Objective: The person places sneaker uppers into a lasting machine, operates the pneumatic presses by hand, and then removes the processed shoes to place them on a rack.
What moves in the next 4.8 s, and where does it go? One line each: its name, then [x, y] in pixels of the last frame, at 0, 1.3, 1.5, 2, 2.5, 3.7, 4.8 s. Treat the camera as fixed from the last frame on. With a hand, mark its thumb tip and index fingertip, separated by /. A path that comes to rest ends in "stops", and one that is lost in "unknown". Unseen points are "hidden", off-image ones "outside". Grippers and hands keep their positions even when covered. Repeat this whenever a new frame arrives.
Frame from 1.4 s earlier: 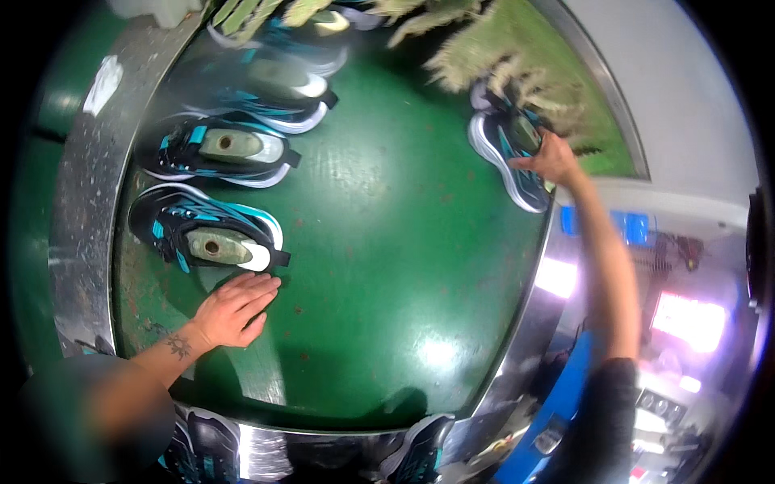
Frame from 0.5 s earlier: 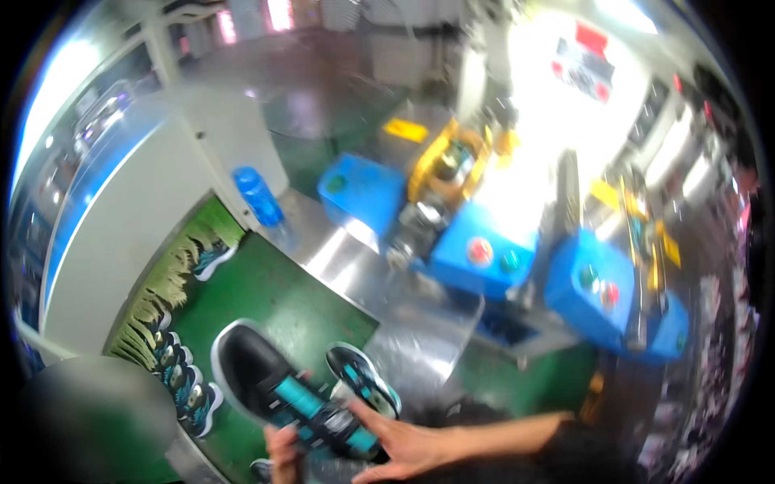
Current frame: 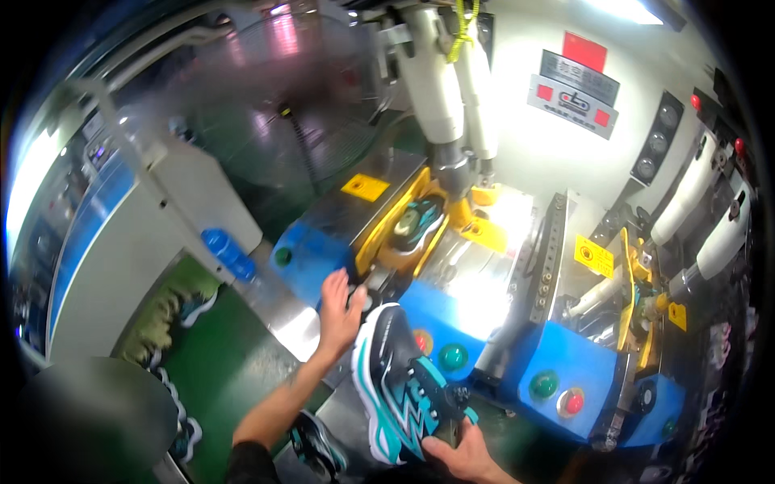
black and teal sneaker: [406, 387] [410, 221] [390, 213] stops
black and teal sneaker: [415, 225] [277, 354] [269, 360] [388, 435] outside outside outside
left hand: [359, 293]/[340, 275] [261, 378]/[249, 365] [237, 378]/[239, 366] outside/[336, 477] outside unknown
right hand: [420, 442]/[433, 403] [386, 211]/[411, 204] [376, 288]/[386, 250] [394, 470]/[383, 446] outside unknown

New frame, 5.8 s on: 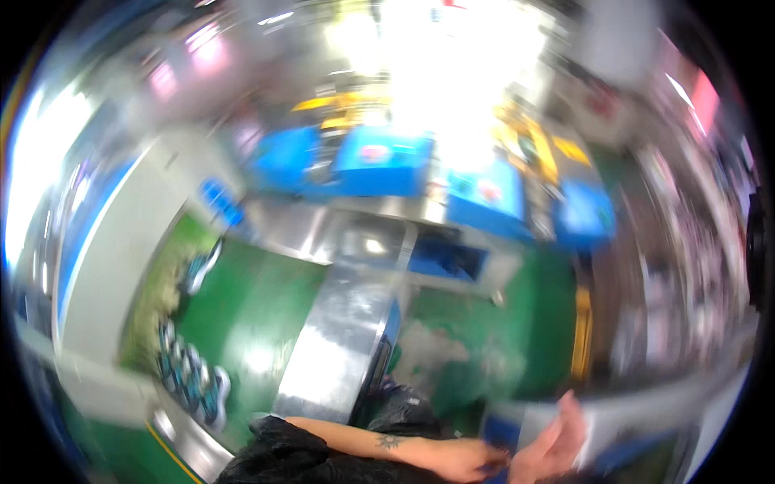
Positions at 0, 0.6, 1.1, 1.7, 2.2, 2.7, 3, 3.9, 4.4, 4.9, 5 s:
black and teal sneaker: [216, 397] [216, 397] [231, 423] [268, 249] [594, 177] [592, 196] [542, 136] [507, 107] [507, 107] hidden hidden
black and teal sneaker: hidden hidden hidden [525, 135] [525, 135] [516, 122] [490, 148] [413, 253] [384, 247] [326, 314] [334, 311]
left hand: [486, 480]/[501, 467] [273, 447]/[261, 448] [264, 447]/[258, 445] [284, 261]/[284, 248] [522, 141]/[501, 127] [524, 114]/[519, 111] [484, 131]/[467, 132] [396, 240]/[394, 247] [375, 266]/[373, 272] [342, 312]/[311, 321] [319, 317]/[297, 322]
right hand: [551, 447]/[570, 428] [217, 397]/[204, 380] [240, 416]/[246, 411] [301, 269]/[294, 244] [608, 199]/[602, 197] [603, 207]/[602, 208] [551, 129]/[546, 135] [489, 118]/[499, 104] [403, 193]/[398, 178] [376, 283]/[375, 272] [354, 294]/[356, 282]

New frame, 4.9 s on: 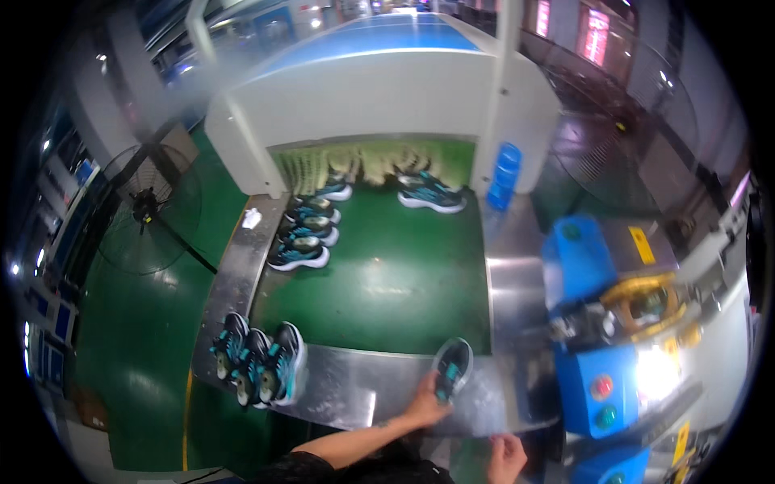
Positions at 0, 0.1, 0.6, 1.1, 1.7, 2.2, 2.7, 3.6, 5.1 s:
black and teal sneaker: [645, 307] [645, 307] [645, 307] [645, 307] [645, 307] [645, 307] [661, 278] [535, 272] [386, 355]
black and teal sneaker: [451, 373] [455, 381] [483, 366] [483, 366] [483, 366] [483, 366] [483, 366] [483, 366] [452, 386]
black and teal sneaker: [431, 197] [431, 197] [431, 197] [403, 272] [527, 379] [652, 378] [656, 333] [669, 273] hidden
left hand: [454, 408]/[436, 374] [441, 390]/[430, 358] [329, 282]/[336, 269] [333, 277]/[334, 267] [492, 413]/[504, 375] [663, 298]/[659, 277] [659, 255]/[652, 255] [538, 272]/[523, 254] [393, 294]/[402, 303]
right hand: [490, 446]/[503, 436] [475, 428]/[489, 420] [419, 204]/[419, 183] [390, 266]/[409, 264] [493, 449]/[550, 404] [646, 418]/[662, 400] [660, 340]/[660, 347] [659, 279]/[673, 277] [445, 390]/[454, 392]

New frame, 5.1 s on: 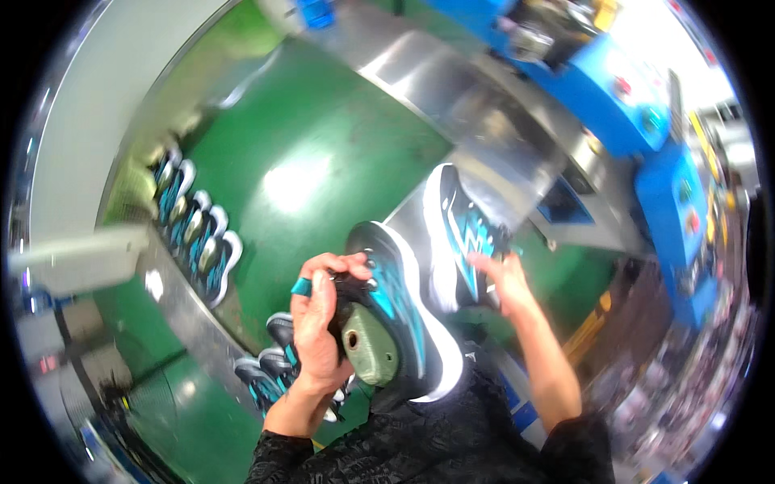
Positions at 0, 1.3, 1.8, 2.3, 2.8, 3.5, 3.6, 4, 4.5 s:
black and teal sneaker: hidden hidden hidden hidden hidden [709, 187] [699, 176] [712, 207] [653, 242]
black and teal sneaker: [218, 266] [218, 266] [218, 266] [224, 327] [344, 412] [691, 322] [680, 328] [683, 302] [689, 183]
left hand: [321, 274]/[345, 266] [567, 455]/[581, 447] [316, 407]/[294, 400] [316, 389]/[300, 388] [439, 398]/[358, 292] [710, 200]/[704, 171] [700, 192]/[695, 163] [716, 211]/[703, 184] [665, 272]/[645, 259]
right hand: [475, 262]/[479, 250] [593, 464]/[605, 459] [270, 324]/[261, 282] [226, 333]/[228, 313] [480, 454]/[487, 401] [696, 352]/[690, 341] [689, 353]/[682, 346] [700, 329]/[691, 322] [708, 180]/[705, 180]

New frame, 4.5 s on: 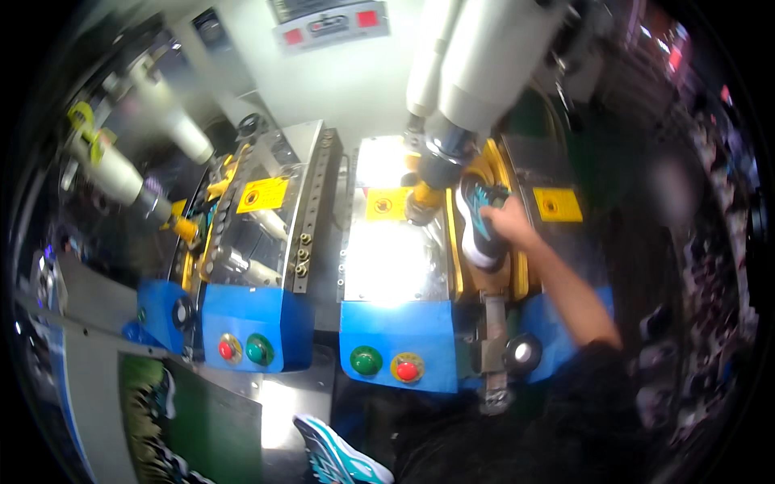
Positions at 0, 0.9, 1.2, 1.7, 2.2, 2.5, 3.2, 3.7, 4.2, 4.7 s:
black and teal sneaker: [339, 455] [339, 431] [311, 463] [261, 465] stops
black and teal sneaker: hidden hidden hidden [228, 234] [228, 234] [228, 234] [228, 234] [228, 234] [235, 219] [172, 363]
black and teal sneaker: [161, 410] [161, 410] [161, 410] [161, 410] [161, 410] [162, 410] outside [241, 430] [223, 331] [216, 226]
left hand: outside/[334, 474] [322, 445]/[327, 440] [305, 478]/[309, 469] [278, 478]/[280, 480] outside outside outside [196, 422]/[187, 404] [209, 224]/[206, 224] [152, 383]/[155, 376]
right hand: [480, 209]/[485, 203] [324, 362]/[315, 333] [298, 454]/[288, 441] outside [170, 464]/[157, 451] [162, 411]/[151, 405] outside/[157, 470] [246, 463]/[250, 424] [205, 362]/[233, 337] [205, 213]/[218, 211]

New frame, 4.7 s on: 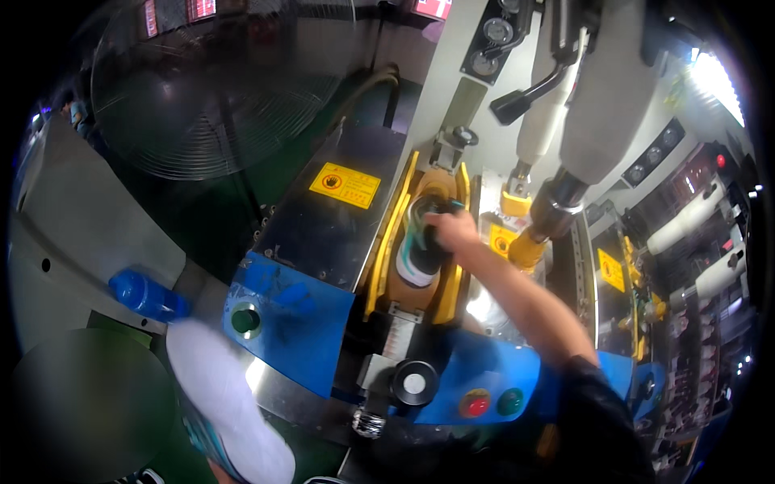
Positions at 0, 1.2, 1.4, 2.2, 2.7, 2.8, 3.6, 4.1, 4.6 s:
black and teal sneaker: [228, 405] outside outside outside outside hidden hidden hidden hidden
black and teal sneaker: [424, 238] [464, 248] [464, 248] hidden hidden hidden hidden hidden hidden
left hand: [224, 463]/[214, 439] outside outside unknown
right hand: [430, 216]/[433, 219] outside outside outside unknown

